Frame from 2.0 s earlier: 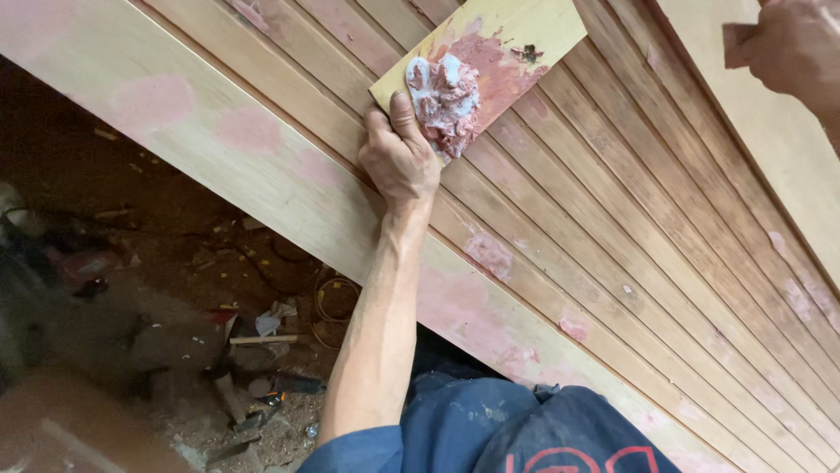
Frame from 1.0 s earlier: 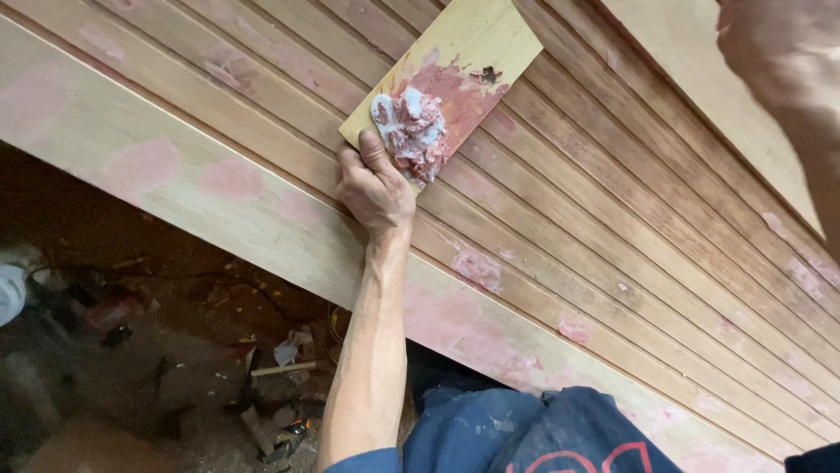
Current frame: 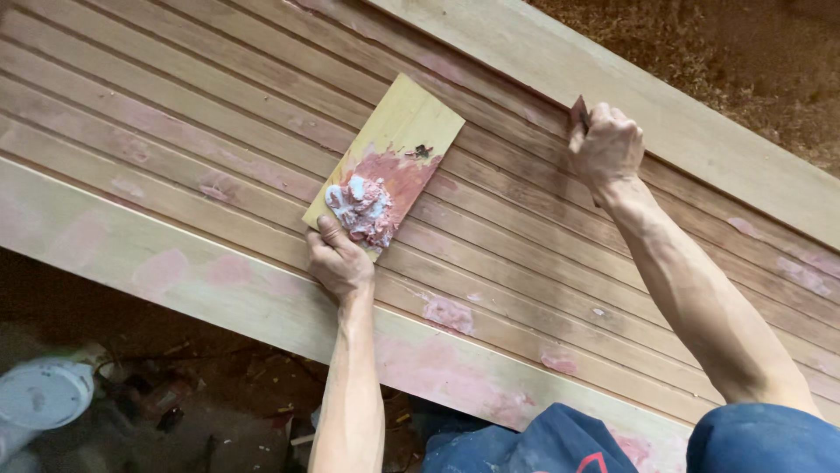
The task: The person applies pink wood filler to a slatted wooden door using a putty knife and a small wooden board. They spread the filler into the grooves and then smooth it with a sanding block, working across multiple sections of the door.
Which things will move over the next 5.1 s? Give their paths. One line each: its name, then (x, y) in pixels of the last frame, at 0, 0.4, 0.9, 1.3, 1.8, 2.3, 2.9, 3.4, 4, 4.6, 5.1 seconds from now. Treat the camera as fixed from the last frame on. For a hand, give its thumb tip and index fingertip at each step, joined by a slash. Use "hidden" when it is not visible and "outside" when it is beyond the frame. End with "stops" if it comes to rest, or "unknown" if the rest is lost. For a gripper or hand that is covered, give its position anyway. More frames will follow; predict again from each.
small wooden board with filler: (385, 168) (388, 168) (378, 171) (374, 166) (369, 167) (367, 173) (382, 168) (441, 195) (438, 198) stops
putty knife: (584, 131) (587, 132) (538, 100) (490, 57) (484, 60) (497, 40) (521, 91) (668, 176) (476, 253) (466, 235) (495, 227)
left hand: (325, 216)/(331, 227) (329, 215)/(337, 229) (322, 223)/(332, 233) (320, 219)/(328, 233) (318, 222)/(330, 237) (319, 222)/(324, 228) (331, 222)/(341, 239) (374, 236)/(384, 241) (371, 229)/(383, 242) stops
right hand: (585, 117)/(593, 125) (584, 116)/(592, 121) (539, 73)/(544, 97) (512, 52)/(514, 55) (495, 50)/(501, 46) (512, 44)/(521, 39) (523, 79)/(531, 84) (658, 153)/(663, 159) (478, 275)/(468, 251) (478, 264)/(465, 259) (511, 240)/(489, 235)

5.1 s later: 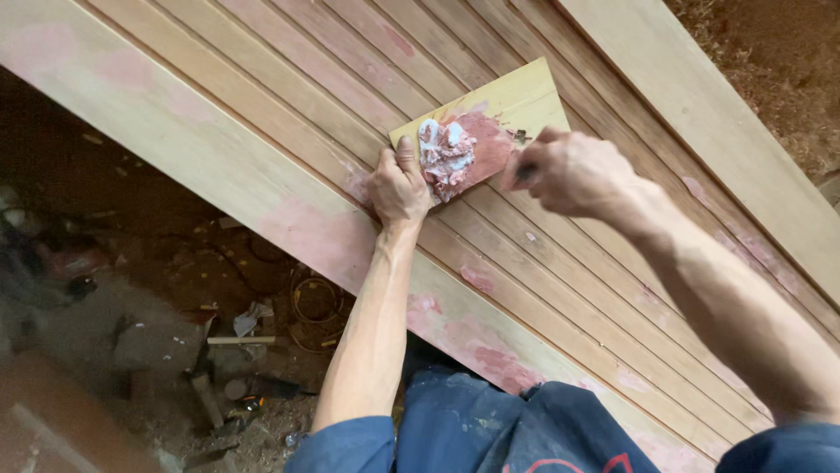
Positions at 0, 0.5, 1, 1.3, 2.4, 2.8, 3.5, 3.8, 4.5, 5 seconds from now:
small wooden board with filler: (482, 129) (489, 118) (488, 119) (488, 116) (481, 106) (473, 98) (469, 91) (470, 90) (471, 85) (492, 112)
putty knife: (530, 171) (638, 17) outside (606, 7) (665, 18) (591, 25) (605, 49) (599, 52) outside (605, 163)
left hand: (407, 137)/(406, 161) (414, 130)/(412, 155) (416, 132)/(415, 157) (418, 131)/(416, 156) (409, 128)/(411, 143) (401, 134)/(411, 157) (396, 128)/(403, 150) (399, 131)/(405, 153) (397, 127)/(401, 144) (412, 116)/(414, 145)
right hand: (543, 187)/(521, 177) (612, 30)/(649, 27) outside (591, 9)/(595, 11) (639, 19)/outside (594, 5)/(604, 6) (607, 26)/(614, 34) (608, 26)/(614, 38) outside (598, 145)/(597, 136)

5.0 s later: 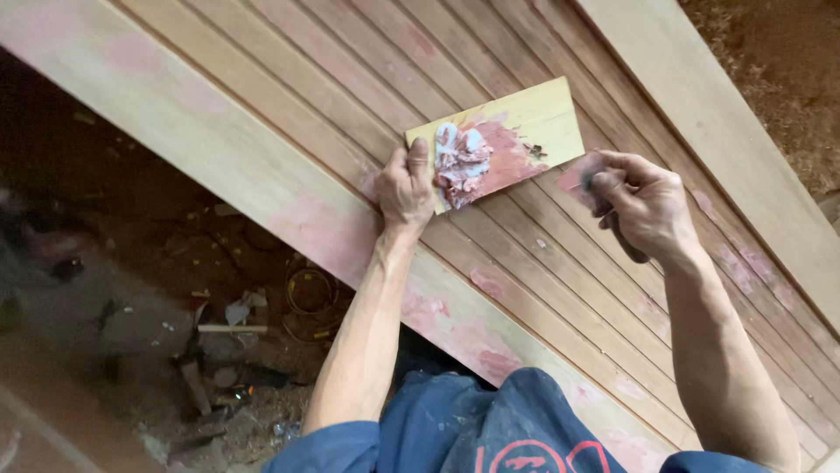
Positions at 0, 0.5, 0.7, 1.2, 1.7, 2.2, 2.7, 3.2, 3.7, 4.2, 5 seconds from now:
small wooden board with filler: (497, 141) (489, 161) (488, 162) (498, 154) (499, 147) (499, 149) (496, 147) (501, 149) (502, 149) (504, 146) (502, 140)
putty knife: (604, 194) (503, 186) (508, 181) (654, 95) (617, 36) (658, 22) (661, 3) (611, 17) (667, 30) (671, 36) (633, 51)
left hand: (420, 143)/(420, 167) (421, 163)/(418, 181) (420, 163)/(419, 180) (427, 156)/(422, 174) (431, 151)/(427, 169) (434, 152)/(428, 165) (435, 155)/(429, 166) (436, 156)/(433, 166) (439, 153)/(431, 168) (436, 153)/(431, 165) (432, 150)/(426, 166)
right hand: (598, 178)/(598, 167) (507, 205)/(495, 184) (515, 207)/(497, 188) (659, 117)/(664, 69) (619, 47)/(635, 32) (607, 41)/(626, 28) (642, 18)/(664, 16) (597, 24)/(628, 13) (621, 13)/(641, 4) (645, 36)/(666, 45) (634, 30)/(643, 35)

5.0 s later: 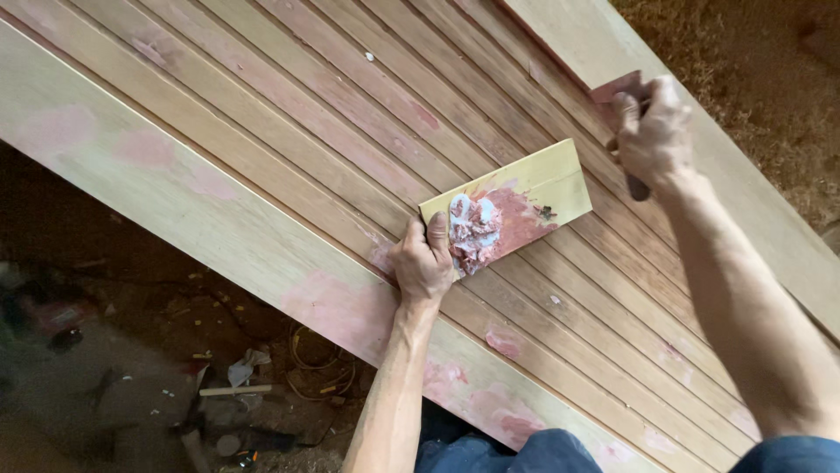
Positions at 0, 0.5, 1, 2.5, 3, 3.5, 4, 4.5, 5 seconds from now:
small wooden board with filler: (508, 205) (505, 207) (507, 200) (511, 207) (507, 207) (503, 207) (508, 209) (505, 212) (491, 217)
putty knife: (627, 121) (574, 96) (617, 141) (626, 121) (622, 115) (671, 105) (674, 110) (708, 138) (526, 245)
left hand: (441, 215)/(434, 227) (439, 215)/(431, 224) (436, 210)/(431, 229) (441, 211)/(432, 229) (438, 214)/(433, 232) (436, 216)/(433, 232) (438, 219)/(432, 234) (434, 224)/(431, 231) (420, 224)/(420, 238)
right hand: (628, 103)/(636, 106) (569, 85)/(584, 93) (621, 125)/(626, 132) (642, 120)/(653, 119) (629, 115)/(652, 116) (645, 124)/(678, 135) (650, 124)/(657, 114) (651, 125)/(665, 104) (519, 273)/(511, 239)

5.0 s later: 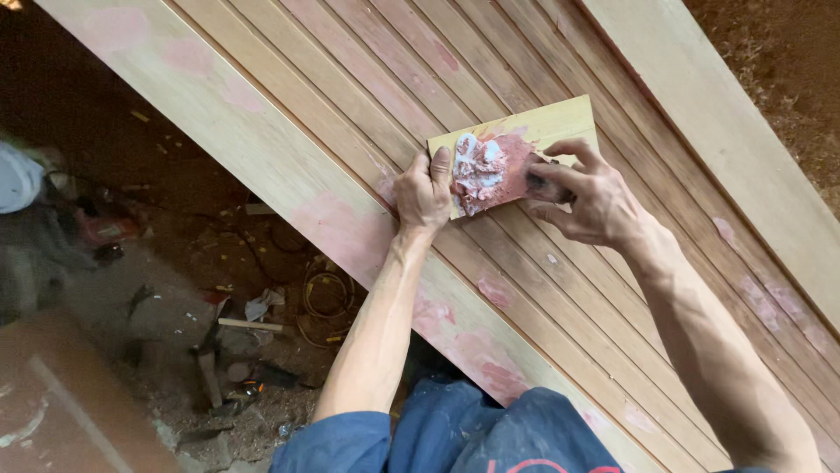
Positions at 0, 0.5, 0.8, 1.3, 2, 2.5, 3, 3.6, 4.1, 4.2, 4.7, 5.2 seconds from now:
small wooden board with filler: (514, 154) (519, 157) (514, 153) (514, 161) (511, 161) (519, 159) (515, 156) (519, 153) (528, 145) stops
putty knife: (546, 181) (546, 172) (555, 172) (553, 134) (487, 148) (527, 163) (537, 199) (594, 184) (707, 88) (699, 85) (728, 83) (761, 96)
left hand: (443, 152)/(441, 173) (448, 155)/(439, 175) (441, 154)/(438, 175) (447, 156)/(444, 168) (441, 156)/(445, 163) (446, 156)/(446, 168) (441, 153)/(439, 168) (447, 146)/(442, 163) (451, 141)/(449, 161) stops
right hand: (536, 210)/(532, 173) (538, 193)/(517, 178) (567, 192)/(523, 186) (549, 164)/(516, 164) (482, 170)/(469, 161) (526, 182)/(508, 170) (539, 227)/(524, 217) (602, 196)/(583, 190) (678, 101)/(710, 101) (679, 99)/(708, 99) (699, 86)/(711, 94) (699, 91)/(747, 100)

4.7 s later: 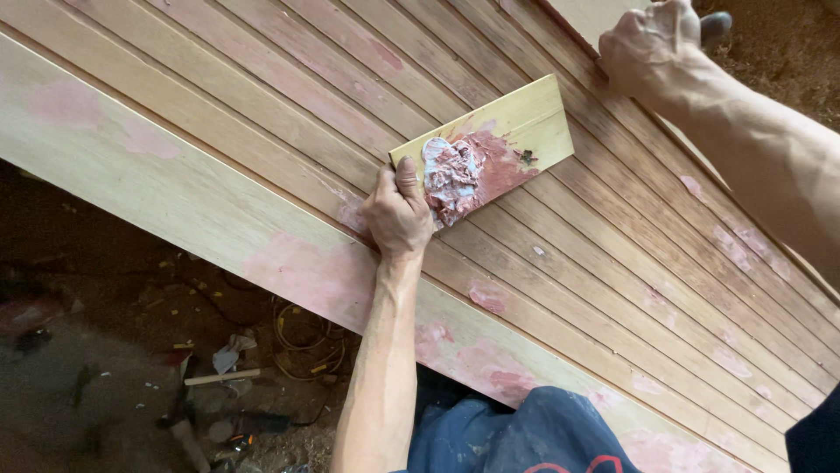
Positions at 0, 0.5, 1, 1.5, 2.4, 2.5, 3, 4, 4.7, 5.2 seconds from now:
putty knife: (656, 47) (690, 57) (673, 53) (689, 65) (611, 106) (634, 126) (603, 90) (641, 98) (684, 86) (725, 100)
left hand: (407, 158)/(407, 175) (404, 159)/(405, 174) (404, 159)/(403, 175) (402, 164)/(403, 181) (403, 166)/(402, 184) stops
right hand: (630, 54)/(642, 61) (632, 61)/(677, 63) (649, 62)/(663, 72) (697, 67)/(722, 71) (618, 83)/(622, 93) (641, 106)/(645, 115) (606, 62)/(611, 70) (649, 97)/(666, 87) (660, 93)/(673, 102) (685, 109)/(714, 114)

